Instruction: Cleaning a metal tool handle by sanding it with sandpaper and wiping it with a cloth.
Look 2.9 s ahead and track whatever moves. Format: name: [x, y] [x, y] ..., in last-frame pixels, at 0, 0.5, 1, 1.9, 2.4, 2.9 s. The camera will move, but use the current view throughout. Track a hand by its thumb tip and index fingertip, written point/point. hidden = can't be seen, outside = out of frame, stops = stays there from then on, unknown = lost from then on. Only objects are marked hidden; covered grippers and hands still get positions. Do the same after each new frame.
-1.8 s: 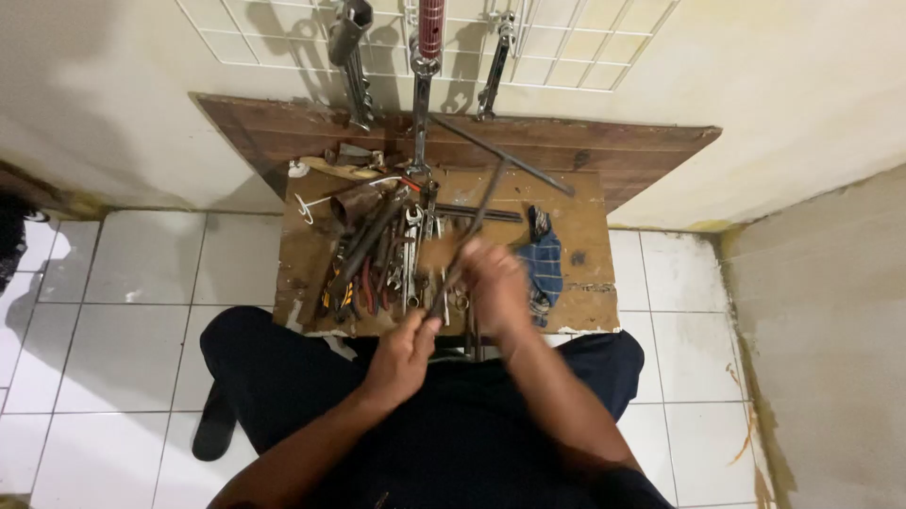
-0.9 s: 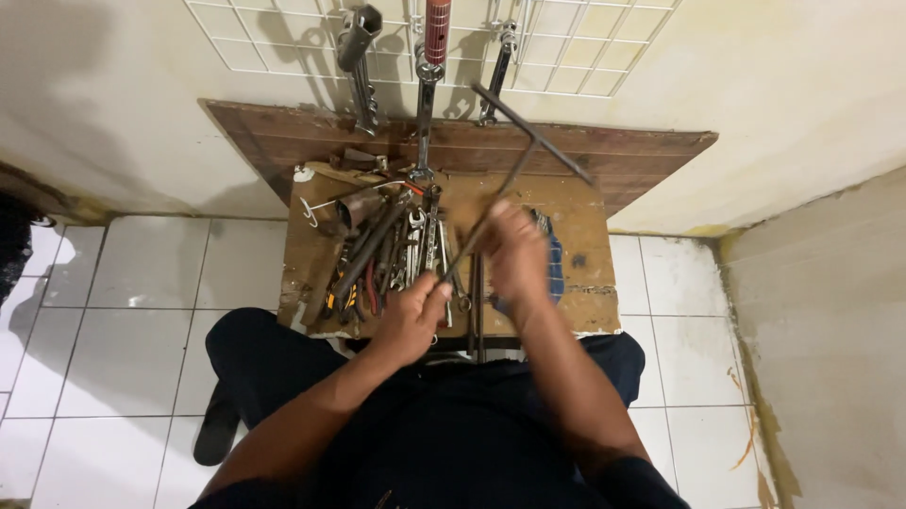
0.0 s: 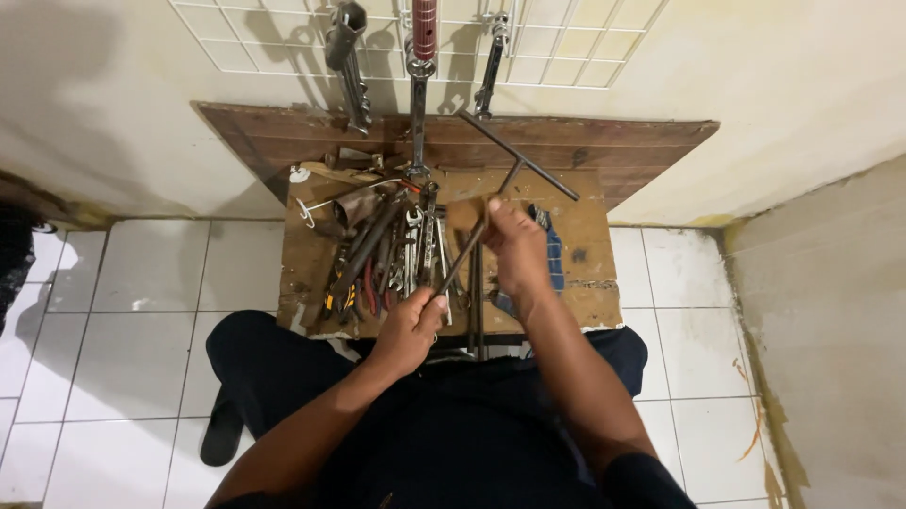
small brown sandpaper piece: [470, 218] [431, 266] [435, 264] [440, 255] [436, 268] [430, 279]
right hand: [492, 196]/[494, 220] [447, 262]/[448, 267] [455, 253]/[460, 264] [449, 243]/[462, 268] [445, 255]/[454, 280] [440, 273]/[444, 289]

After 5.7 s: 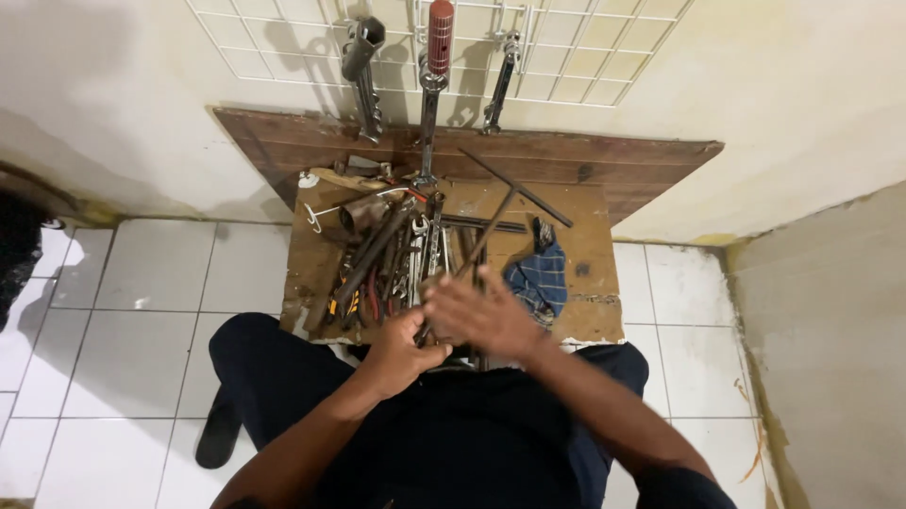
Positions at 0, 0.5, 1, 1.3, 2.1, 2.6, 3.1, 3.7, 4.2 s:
T-handle metal socket wrench: [477, 249] [483, 261] [485, 259] [484, 258] [482, 263] [465, 265] [440, 264] stops
small brown sandpaper piece: [436, 287] [495, 219] [504, 208] [473, 255] [458, 279] [468, 263] [496, 262] [470, 277] hidden
curled reddish-gray sandpaper sheet: [364, 213] [364, 213] [364, 213] [364, 213] [364, 213] [364, 213] [364, 213] [361, 209] [405, 247]
left hand: [450, 344]/[444, 334] [448, 357]/[444, 341] [449, 357]/[445, 340] [448, 357]/[444, 341] [445, 353]/[442, 339] [446, 327]/[439, 323] [424, 307]/[418, 320] [365, 220]/[346, 223] [403, 237]/[393, 245]
right hand: [468, 295]/[442, 275] [520, 225]/[491, 208] [502, 240]/[481, 218] [492, 269]/[470, 242] [478, 283]/[453, 268] [468, 268]/[455, 252] [497, 264]/[492, 244] [478, 287]/[475, 275] [431, 281]/[439, 235]

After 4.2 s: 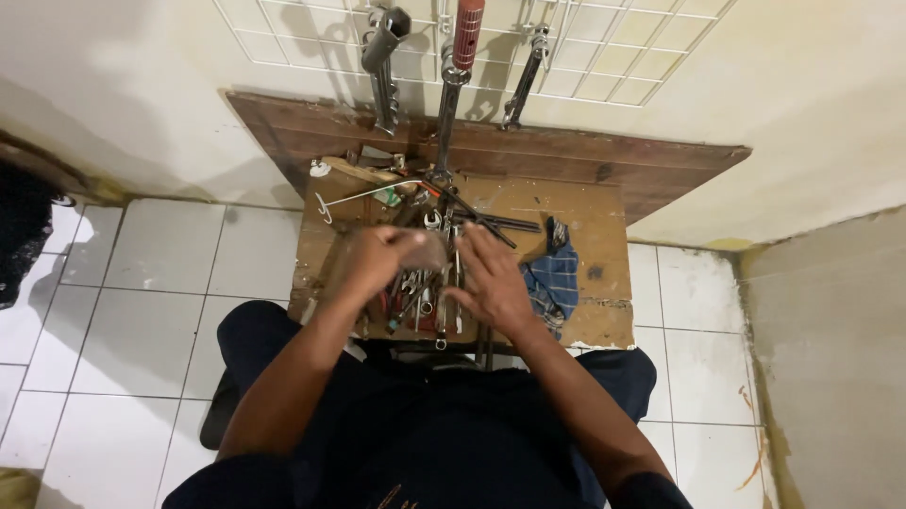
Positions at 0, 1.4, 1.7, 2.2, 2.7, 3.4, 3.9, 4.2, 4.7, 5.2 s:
small brown sandpaper piece: hidden hidden hidden [500, 296] [500, 296] [489, 288] [517, 279] [526, 292] stops
curled reddish-gray sandpaper sheet: [420, 250] [490, 285] [513, 343] [525, 381] [495, 369] [376, 223] [391, 220] [398, 207] [390, 203] [384, 202]
left hand: [417, 238]/[406, 245] [445, 274]/[465, 260] [496, 381]/[502, 299] [513, 362]/[485, 357] [492, 344]/[483, 343] [408, 235]/[398, 234] [402, 240]/[401, 238] [399, 226]/[399, 224] [404, 241]/[396, 232] [414, 300]/[408, 293]
right hand: [443, 283]/[453, 238] [536, 284]/[505, 276] [515, 327]/[517, 336] [515, 347]/[524, 368] [499, 332]/[496, 334] [493, 307]/[495, 278] [517, 285]/[518, 281] [521, 294]/[528, 295] [528, 296]/[532, 291] [538, 295]/[537, 292]

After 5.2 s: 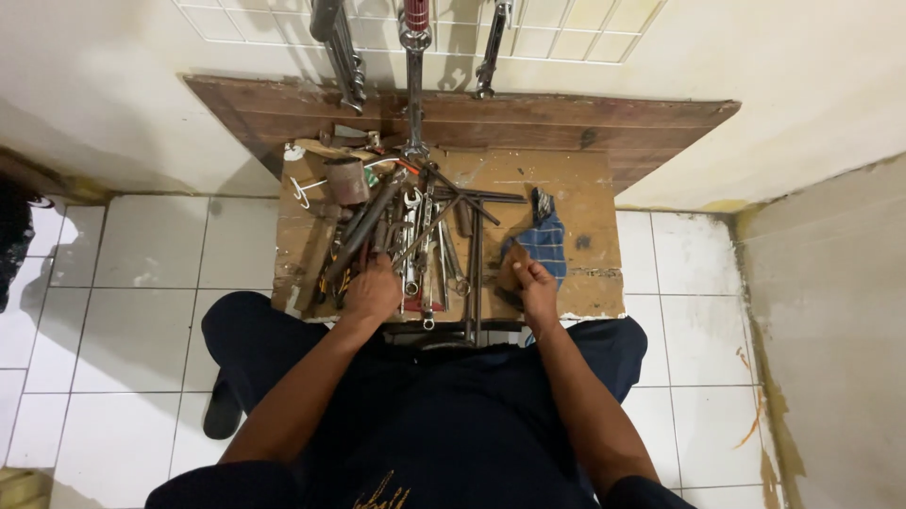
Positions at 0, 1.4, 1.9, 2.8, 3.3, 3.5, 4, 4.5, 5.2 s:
T-handle metal socket wrench: [423, 239] [472, 233] [471, 232] [470, 224] [464, 210] [460, 195] [461, 216] [468, 211] [479, 207]
small brown sandpaper piece: [512, 266] [452, 248] [488, 188] [450, 229] [429, 240] [458, 202] [430, 231] [432, 241] [444, 222]
left hand: [392, 277]/[386, 270] [428, 301]/[436, 310] [436, 311]/[440, 300] [421, 305]/[432, 308] [419, 288]/[427, 276] [416, 281]/[431, 267] [403, 284]/[418, 275] [414, 294]/[425, 273] [438, 314]/[423, 311]
right hand: [519, 265]/[519, 262] [481, 252]/[455, 232] [506, 212]/[483, 187] [471, 238]/[451, 210] [461, 256]/[434, 232] [471, 233]/[442, 212] [461, 270]/[427, 234] [449, 256]/[422, 235] [455, 246]/[431, 224]

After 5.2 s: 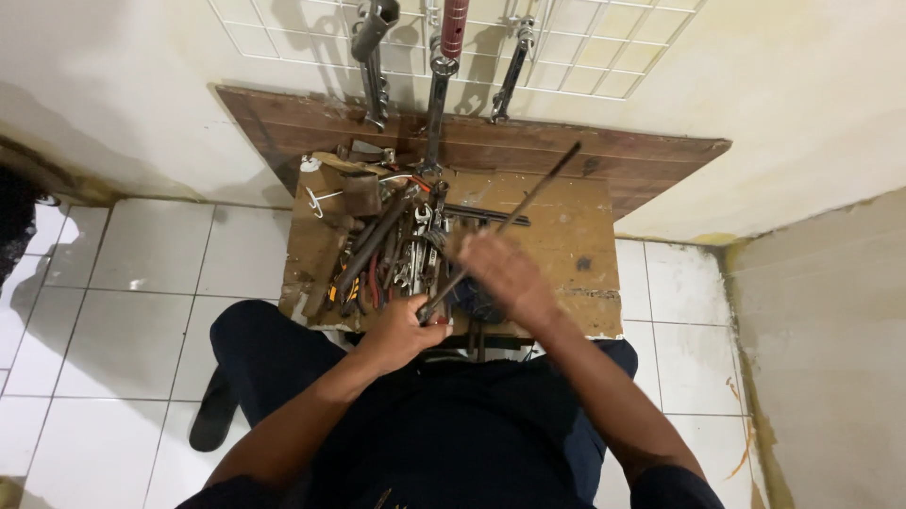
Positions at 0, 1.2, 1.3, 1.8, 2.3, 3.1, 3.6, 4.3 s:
T-handle metal socket wrench: [494, 235] [491, 223] [490, 221] [495, 220] [481, 219] [474, 224] [476, 236] [474, 243]
small brown sandpaper piece: [462, 247] [486, 212] [503, 190] [484, 216] [432, 255] [429, 257] [427, 268] [449, 250]
left hand: [448, 337]/[433, 334] [441, 288]/[444, 305] [438, 288]/[446, 303] [432, 290]/[438, 311] [425, 282]/[434, 308] [418, 288]/[429, 312] [419, 295]/[429, 315] [422, 300]/[425, 317]
right hand: [469, 271]/[447, 249] [496, 241]/[468, 222] [515, 221]/[484, 197] [493, 239]/[462, 223] [452, 284]/[426, 268] [454, 282]/[430, 260] [447, 273]/[437, 289] [469, 261]/[447, 245]

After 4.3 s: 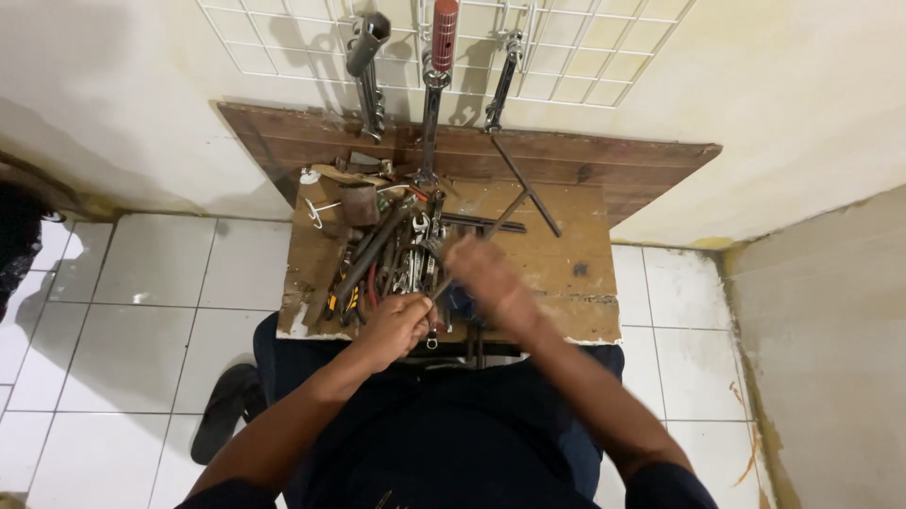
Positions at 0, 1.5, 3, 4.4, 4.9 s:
T-handle metal socket wrench: [478, 245] [476, 239] [477, 230] [487, 226] [477, 221]
small brown sandpaper piece: [453, 252] [440, 255] [447, 241] [433, 271] [437, 260]
left hand: [426, 301]/[428, 318] [419, 297]/[419, 315] [427, 308]/[428, 319] [435, 285]/[437, 312] [436, 288]/[434, 310]
right hand: [473, 264]/[451, 247] [462, 293]/[437, 275] [469, 271]/[439, 254] [455, 278]/[449, 283] [466, 254]/[458, 260]

